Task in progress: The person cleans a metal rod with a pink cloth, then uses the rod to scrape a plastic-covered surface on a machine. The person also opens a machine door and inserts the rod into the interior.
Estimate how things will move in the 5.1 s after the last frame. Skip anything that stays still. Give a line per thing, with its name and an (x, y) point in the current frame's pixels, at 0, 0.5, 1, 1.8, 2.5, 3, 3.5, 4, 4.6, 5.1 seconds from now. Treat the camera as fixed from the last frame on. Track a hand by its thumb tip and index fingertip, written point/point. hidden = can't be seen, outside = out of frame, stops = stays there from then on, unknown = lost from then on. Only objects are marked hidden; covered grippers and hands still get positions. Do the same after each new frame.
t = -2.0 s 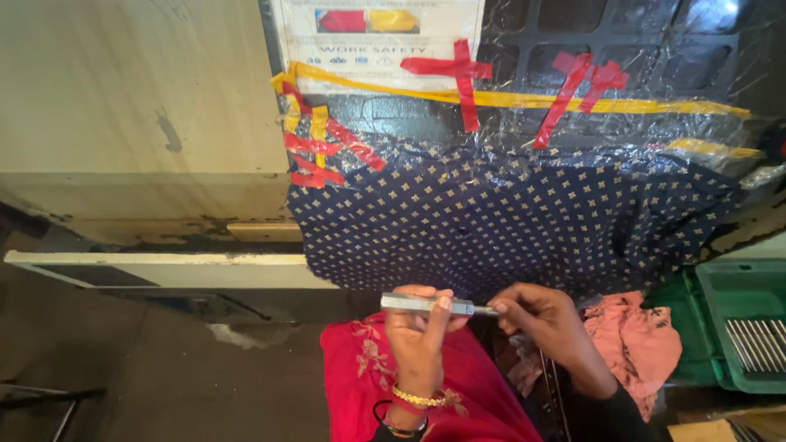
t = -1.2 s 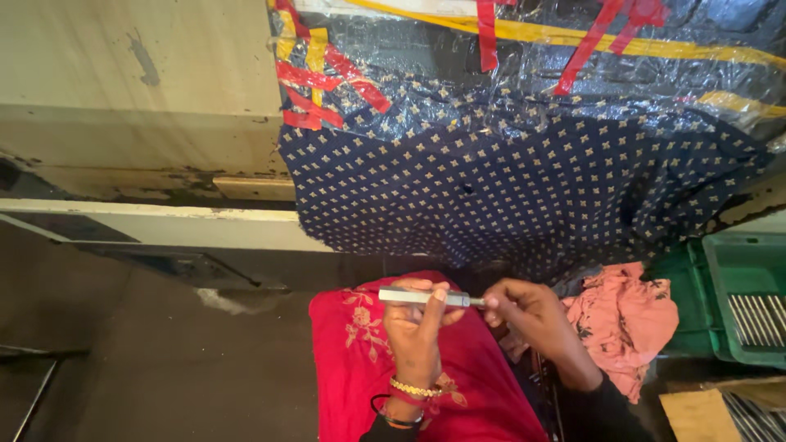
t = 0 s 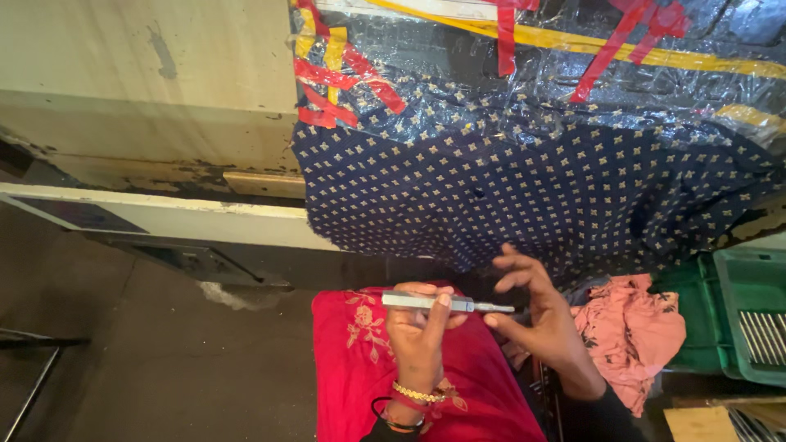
silver hexagonal gauge tool: (426, 302) (427, 302) (429, 302) (427, 303) (430, 305) (430, 306) (433, 309) (440, 311) (447, 317) (440, 316)
thin steel rod: (494, 308) (493, 310) (488, 309) (492, 311) (495, 311) (490, 311) (502, 317) (502, 317) (515, 329) (508, 326)
pink cloth: (631, 334) (631, 334) (631, 334) (631, 334) (631, 334) (631, 334) (631, 334) (631, 334) (622, 330) (654, 339)
left hand: (443, 295)/(431, 288) (443, 296)/(431, 287) (446, 296)/(433, 287) (444, 296)/(431, 289) (448, 298)/(435, 292) (446, 299)/(433, 290) (449, 301)/(436, 293) (455, 305)/(441, 295) (462, 311)/(450, 299) (455, 310)/(442, 299)
right hand: (492, 317)/(502, 292) (488, 318)/(495, 292) (478, 310)/(481, 316) (483, 319)/(497, 296) (479, 323)/(486, 308) (490, 314)/(492, 309) (500, 322)/(506, 311) (512, 311)/(510, 317) (625, 339)/(652, 323) (667, 330)/(690, 317)

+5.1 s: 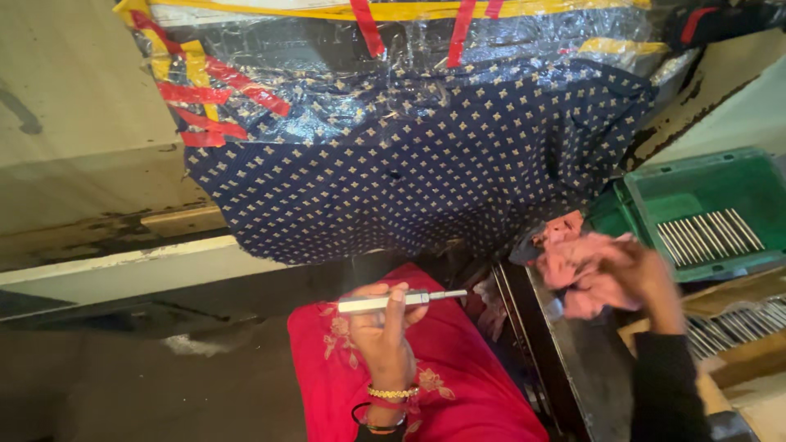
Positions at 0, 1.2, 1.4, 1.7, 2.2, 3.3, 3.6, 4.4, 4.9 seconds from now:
silver hexagonal gauge tool: (383, 303) (396, 308) (400, 310) (411, 310) (411, 314) (407, 307) (404, 293) (387, 293) (388, 301)
thin steel rod: (447, 295) (459, 305) (464, 310) (474, 312) (477, 314) (469, 308) (473, 299) (455, 291) (455, 296)
pink cloth: (587, 270) (451, 327) (451, 345) stops
left hand: (395, 294)/(382, 287) (409, 301)/(396, 293) (414, 302)/(404, 294) (425, 304)/(414, 296) (428, 306)/(412, 299) (423, 302)/(409, 293) (424, 286)/(407, 277) (404, 288)/(387, 279) (405, 294)/(388, 287)
right hand: (596, 259)/(612, 242) (430, 333)/(435, 302) (454, 335)/(459, 294) (486, 327)/(483, 295) (488, 304)/(478, 296) (483, 308)/(481, 289) (479, 282)/(473, 261) (454, 295)/(453, 264) (451, 292)/(445, 265)

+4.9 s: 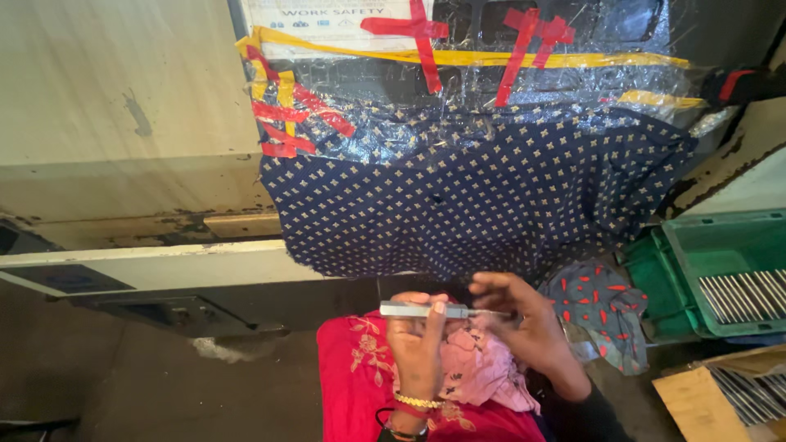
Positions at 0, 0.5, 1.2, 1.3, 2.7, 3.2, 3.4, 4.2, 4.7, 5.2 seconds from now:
right hand: (484, 309)/(480, 283) (486, 302)/(478, 279) (486, 312)/(483, 288) (494, 298)/(488, 281) (487, 296)/(478, 291) (483, 306)/(483, 287) (486, 308)/(485, 287) (498, 309)/(494, 285) (496, 297)/(484, 279) (492, 300)/(483, 281)

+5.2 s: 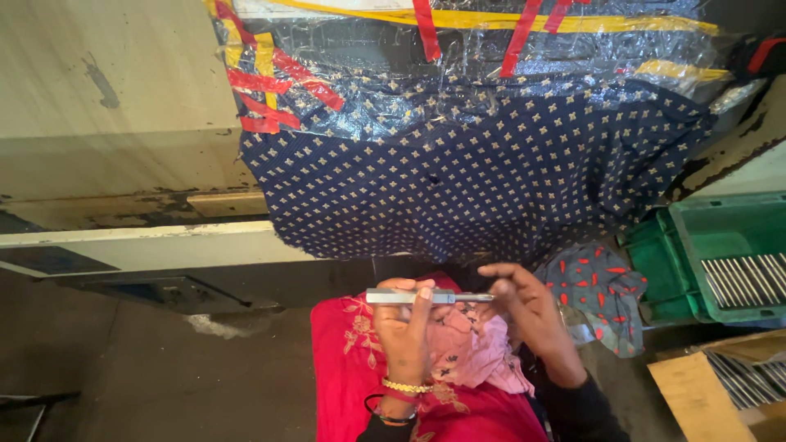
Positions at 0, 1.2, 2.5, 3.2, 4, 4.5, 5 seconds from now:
right hand: (489, 291)/(480, 270) (490, 295)/(479, 281) (488, 300)/(484, 287) (491, 285)/(479, 285) (490, 306)/(484, 287) (491, 288)/(478, 284) (482, 303)/(475, 291)

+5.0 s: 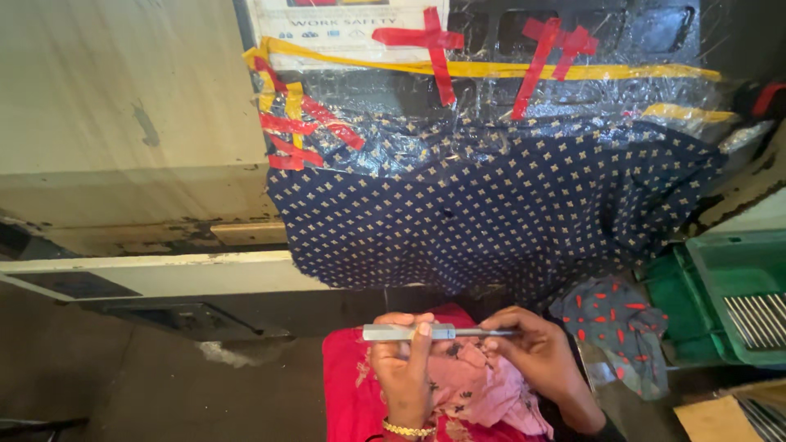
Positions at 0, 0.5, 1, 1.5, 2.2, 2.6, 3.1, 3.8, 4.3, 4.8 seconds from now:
silver hexagonal gauge tool: (409, 331) (414, 337) (420, 331) (422, 327) (421, 332) (424, 334) (424, 333) (403, 339) (384, 341) (377, 344)
thin steel rod: (486, 333) (489, 331) (494, 330) (496, 329) (497, 333) (498, 340) (497, 334) (635, 326) outside outside
left hand: (425, 327)/(409, 319) (429, 332)/(415, 326) (435, 326)/(420, 318) (435, 325)/(422, 317) (436, 328)/(420, 321) (437, 329)/(425, 320) (437, 328)/(423, 320) (415, 334)/(402, 323) (386, 326)/(378, 316) (374, 326)/(367, 318)
right hand: (494, 337)/(487, 325) (493, 342)/(491, 320) (514, 314)/(500, 312) (508, 337)/(502, 324) (504, 343)/(500, 325) (519, 322)/(502, 337) (522, 326)/(504, 334) (660, 339)/(654, 325) outside outside

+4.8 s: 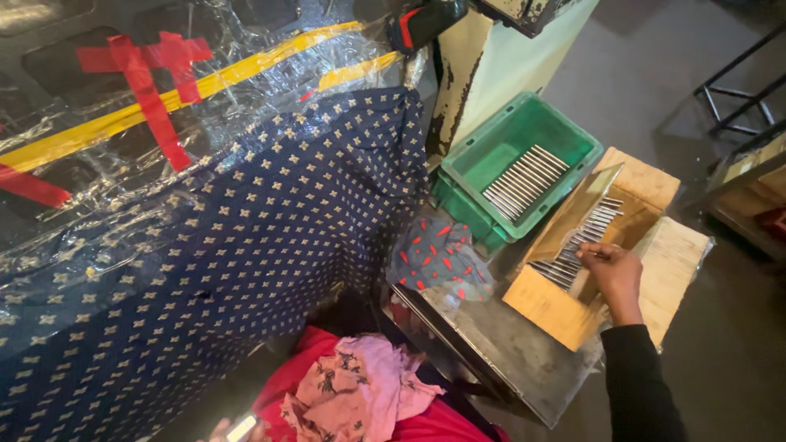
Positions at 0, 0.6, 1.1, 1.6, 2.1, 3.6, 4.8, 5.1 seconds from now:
silver hexagonal gauge tool: (239, 431) outside outside outside outside (407, 288) (410, 241) hidden
thin steel rod: hidden hidden hidden hidden hidden (496, 163) outside outside
left hand: (223, 418)/(211, 414) (212, 420)/(202, 416) (212, 429)/(204, 418) (216, 429)/(227, 411) (216, 420)/(212, 415) (420, 287)/(412, 274) outside outside
right hand: (581, 252)/(585, 247) (580, 249)/(583, 247) (587, 247)/(583, 243) (592, 245)/(591, 244) (509, 184)/(501, 175) (496, 165)/(497, 156) outside outside

